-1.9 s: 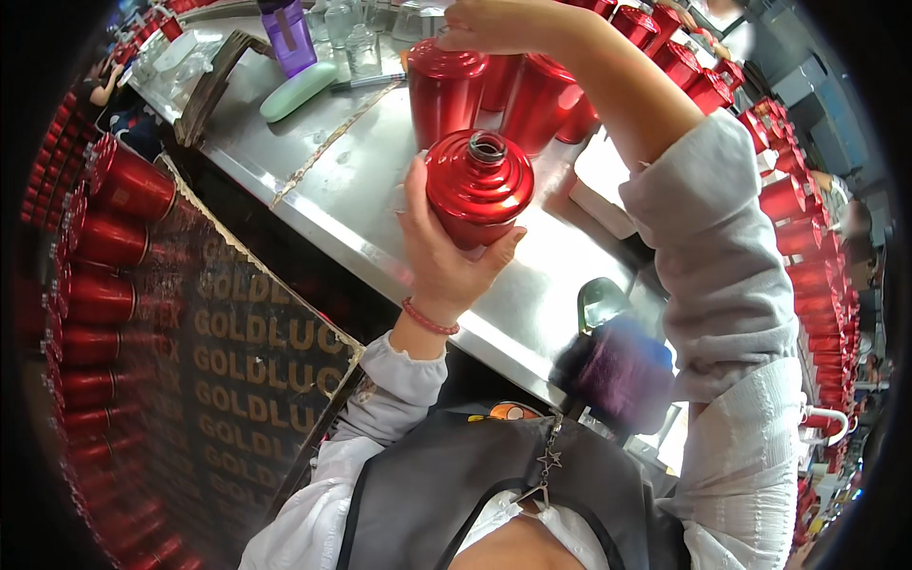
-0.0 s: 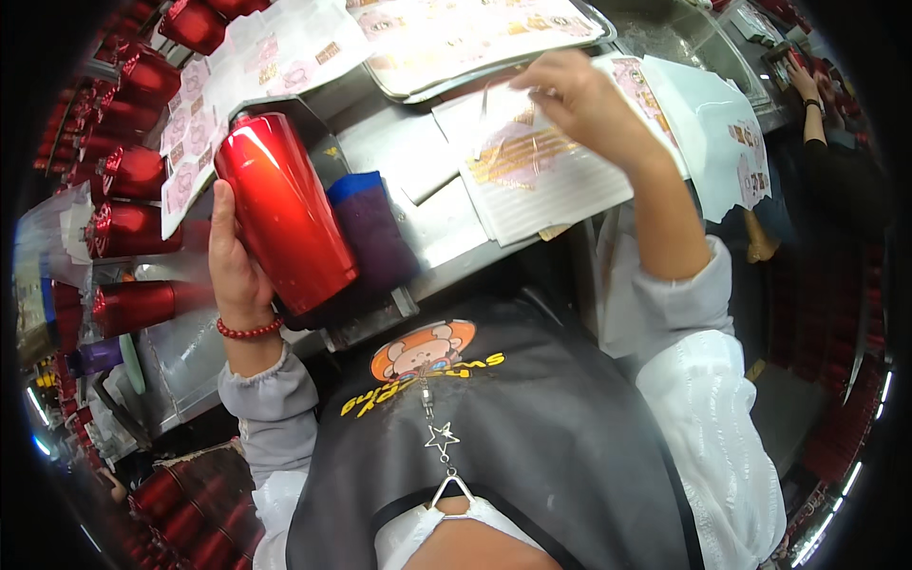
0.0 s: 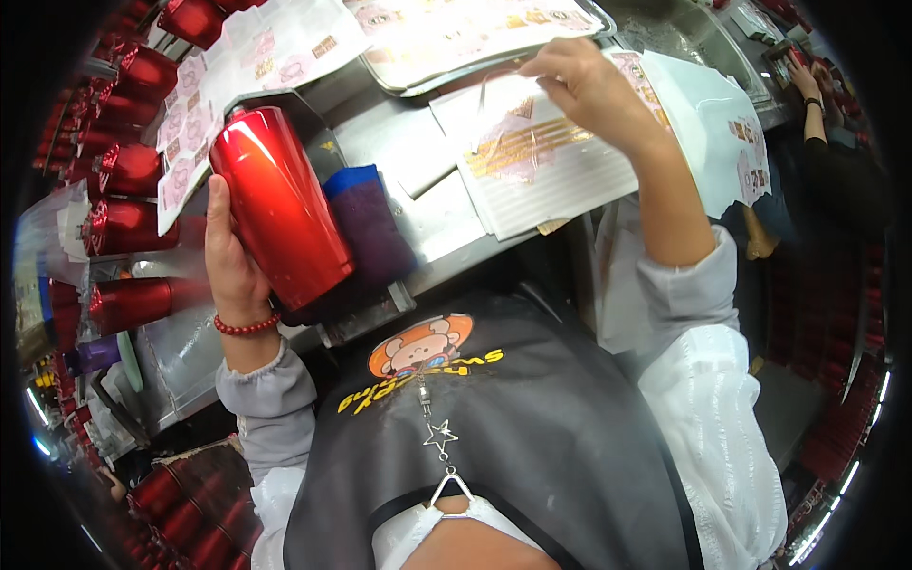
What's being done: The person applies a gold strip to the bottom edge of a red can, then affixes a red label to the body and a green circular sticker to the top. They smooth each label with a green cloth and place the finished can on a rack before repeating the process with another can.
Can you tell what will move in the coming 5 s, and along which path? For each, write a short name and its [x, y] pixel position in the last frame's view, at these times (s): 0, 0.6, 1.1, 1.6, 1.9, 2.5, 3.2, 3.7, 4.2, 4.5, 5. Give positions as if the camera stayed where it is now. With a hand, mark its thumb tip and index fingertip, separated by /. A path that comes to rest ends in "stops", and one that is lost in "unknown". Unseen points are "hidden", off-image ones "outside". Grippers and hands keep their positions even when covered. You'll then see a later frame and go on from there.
red metallic can: [281, 209] [281, 206] [300, 207] stops
thin gold strip: [484, 88] [484, 96] [489, 89] [445, 89] [419, 105] [438, 116] [381, 90] [337, 131] [226, 56] [226, 79] [246, 54]
small dark green scraper: hidden hidden hidden [512, 53] [527, 46] [534, 51] [487, 44] [441, 41] [245, 31] [268, 21] [300, 10]
left hand: [213, 186]/[252, 158] [214, 218]/[208, 183] [252, 170]/[250, 134] [416, 97]/[459, 107] [352, 147]/[397, 166] [349, 172]/[398, 179] [352, 131]/[347, 133] [275, 114]/[273, 115] [141, 87]/[158, 91] [184, 110]/[187, 116] [249, 234]/[233, 192]
right hand: [536, 86]/[521, 77] [520, 77]/[516, 66] [523, 50]/[525, 51] [452, 55]/[466, 45] [468, 42]/[478, 38] [485, 48]/[496, 45] [400, 58]/[355, 81] outside [179, 47]/[190, 63] [246, 65]/[252, 56] [237, 22]/[252, 24]

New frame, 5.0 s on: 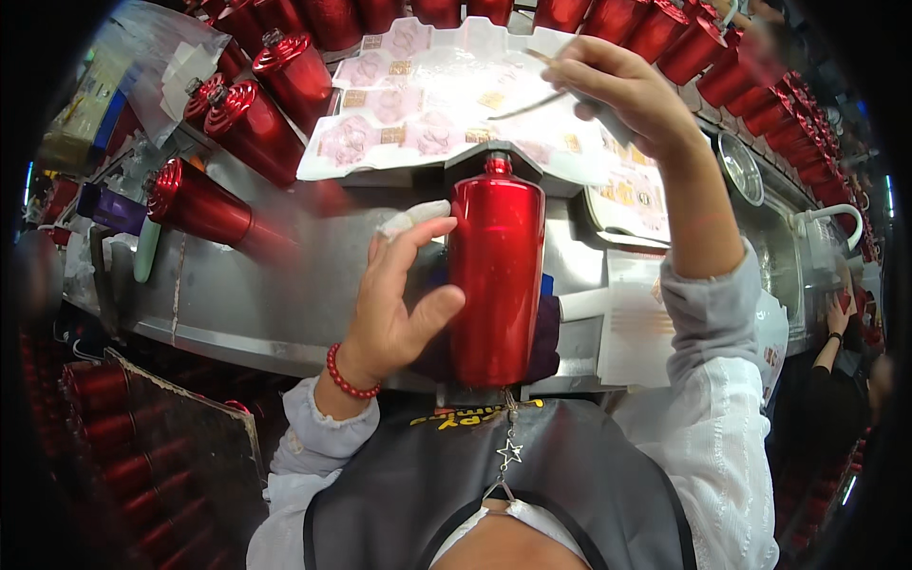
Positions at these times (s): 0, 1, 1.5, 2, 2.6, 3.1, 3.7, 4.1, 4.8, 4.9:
red metallic can: [496, 278] [493, 264] [504, 286] [515, 278] [502, 282] [500, 276] stops
thin gold strip: [534, 104] [559, 364] [556, 370] [547, 391] [506, 368] [512, 363] [503, 362] [494, 361] [503, 362] [504, 363]
left hand: [468, 292]/[448, 224] [488, 359]/[440, 268] [510, 389]/[487, 295] [532, 396]/[566, 378] [475, 368]/[466, 361] [490, 360]/[454, 301] [489, 359]/[446, 271] [464, 346]/[442, 271] [491, 356]/[444, 270] [491, 355]/[444, 270]
right hand: [555, 70]/[556, 81] [578, 392]/[583, 396] [572, 402]/[582, 402] [557, 412]/[562, 409] [538, 365]/[553, 365] [537, 362]/[552, 362] [522, 362]/[545, 360] stops

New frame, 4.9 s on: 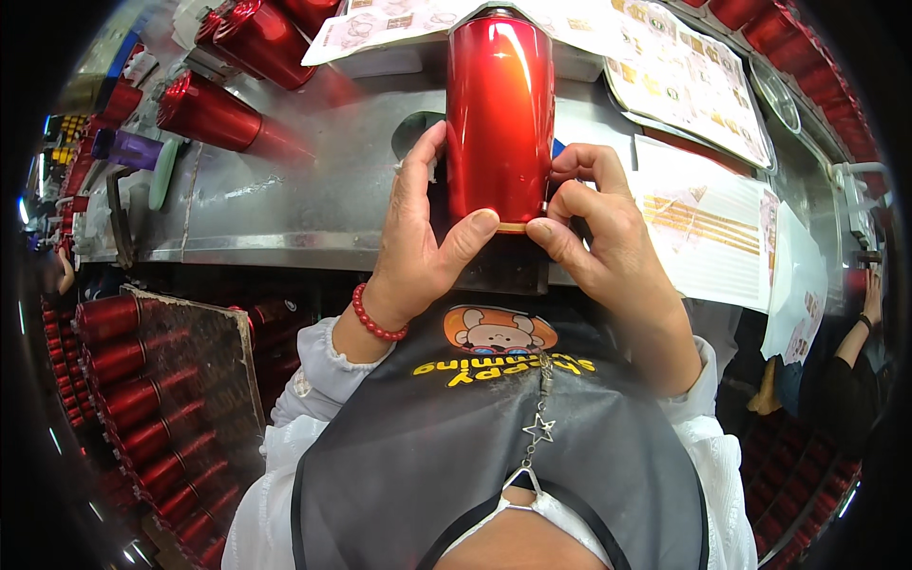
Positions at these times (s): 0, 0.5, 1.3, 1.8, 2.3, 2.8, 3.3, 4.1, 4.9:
thin gold strip: [512, 228] [503, 227] [506, 227] [527, 229] [546, 232] [548, 228] [548, 226] [543, 226] [536, 225]
left hand: [494, 213]/[442, 128] [464, 243]/[474, 232] [478, 216]/[436, 161] [474, 248]/[483, 252] [476, 254]/[494, 260] [480, 242]/[502, 251] [472, 241]/[495, 255] [478, 241]/[499, 253] [468, 243]/[491, 252]
right hand: [531, 228]/[562, 229] [528, 229]/[561, 228] [526, 232]/[561, 229] [565, 241]/[584, 228] [594, 246]/[617, 246] [585, 242]/[608, 242] [581, 237]/[605, 239] [572, 235]/[588, 232] [567, 239]/[585, 234]

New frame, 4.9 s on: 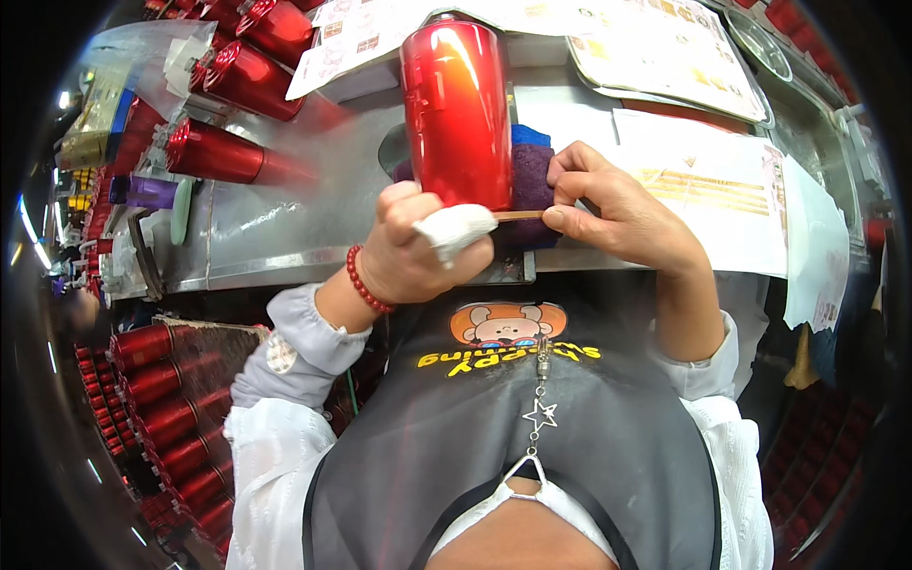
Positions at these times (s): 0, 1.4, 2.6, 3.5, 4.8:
thin gold strip: [517, 215] [501, 218] [470, 220] stops
left hand: [456, 242]/[476, 247] [453, 238]/[474, 248] [464, 218]/[416, 149] [452, 207]/[408, 136] [450, 205]/[409, 133]
right hand: [548, 224]/[569, 217] [531, 228]/[552, 218] [544, 237]/[523, 198] [530, 248]/[485, 220] [526, 253]/[489, 222]

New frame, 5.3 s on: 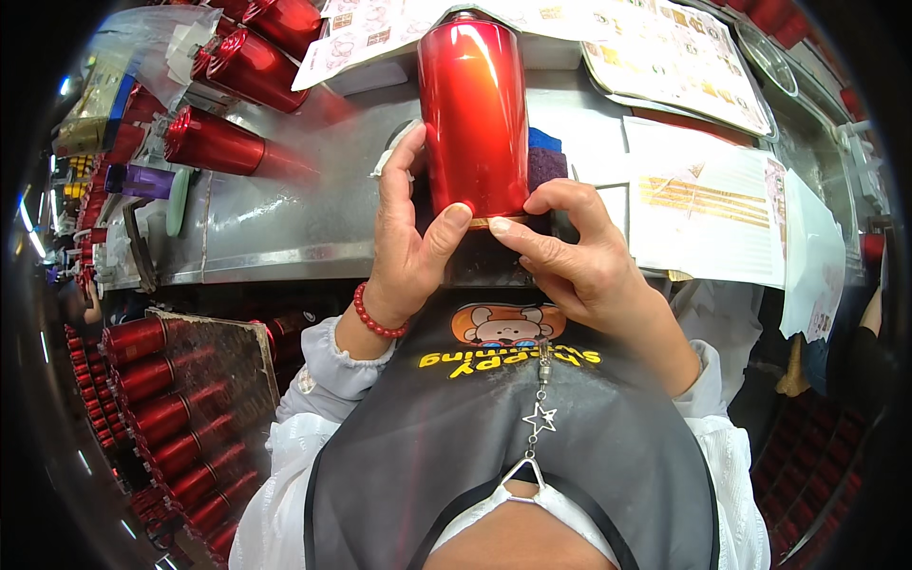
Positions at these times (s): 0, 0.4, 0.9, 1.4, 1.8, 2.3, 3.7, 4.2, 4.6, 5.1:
thin gold strip: [480, 222] [498, 222] [490, 221] [513, 221] [493, 221] [490, 221] [484, 218] [493, 222] stops
left hand: [467, 206]/[422, 129] [485, 210]/[426, 125] [463, 206]/[415, 135] [486, 251]/[509, 231] [468, 207]/[436, 148] [472, 215]/[430, 133] [446, 206]/[430, 154] [475, 217]/[428, 141] [472, 214]/[431, 140] [479, 211]/[432, 138]
right hand: [533, 257]/[501, 225] [540, 260]/[511, 210] [543, 258]/[514, 213] [544, 255]/[513, 213] [543, 255]/[510, 213] [543, 255]/[510, 213] [540, 257]/[511, 210] [540, 253]/[509, 211] [542, 256]/[512, 210] [537, 259]/[503, 224]

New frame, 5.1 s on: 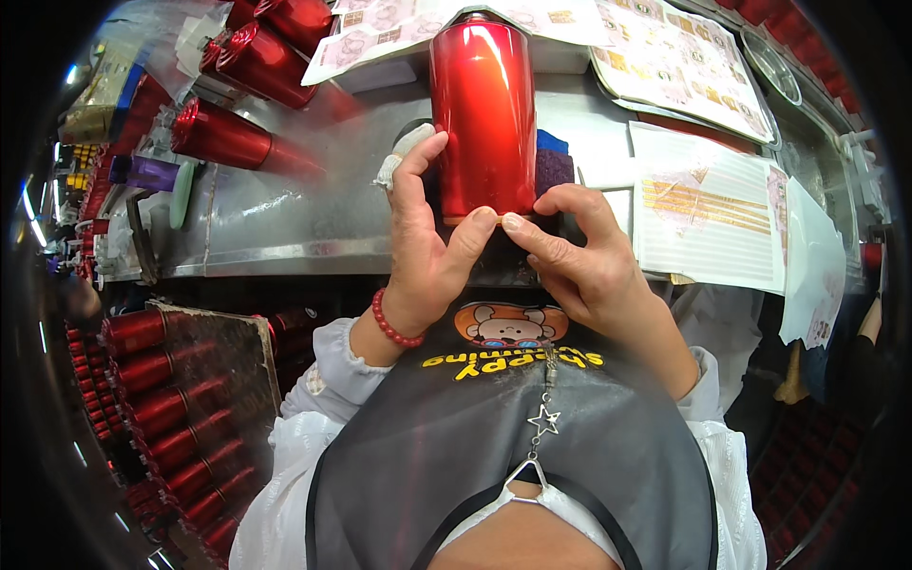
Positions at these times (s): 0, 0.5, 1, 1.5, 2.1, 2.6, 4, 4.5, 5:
translucent pink and gold decal label: hidden hidden hidden hidden hidden hidden outside [578, 63] [489, 116]
small dark green scraper: hidden hidden hidden hidden hidden hidden outside [708, 66] [547, 42]
left hand: [486, 210]/[441, 136] [481, 211]/[437, 137] [471, 212]/[436, 158] [471, 244]/[483, 236] [457, 249]/[474, 240] [507, 250]/[534, 248] [487, 246]/[431, 132] [503, 234]/[444, 118] [436, 149]/[426, 110]
right hand: [542, 259]/[510, 223] [548, 259]/[518, 214] [550, 256]/[521, 209] [549, 253]/[520, 210] [549, 255]/[524, 205] [613, 197]/[602, 141] outside [609, 63]/[652, 54] [500, 50]/[520, 47]

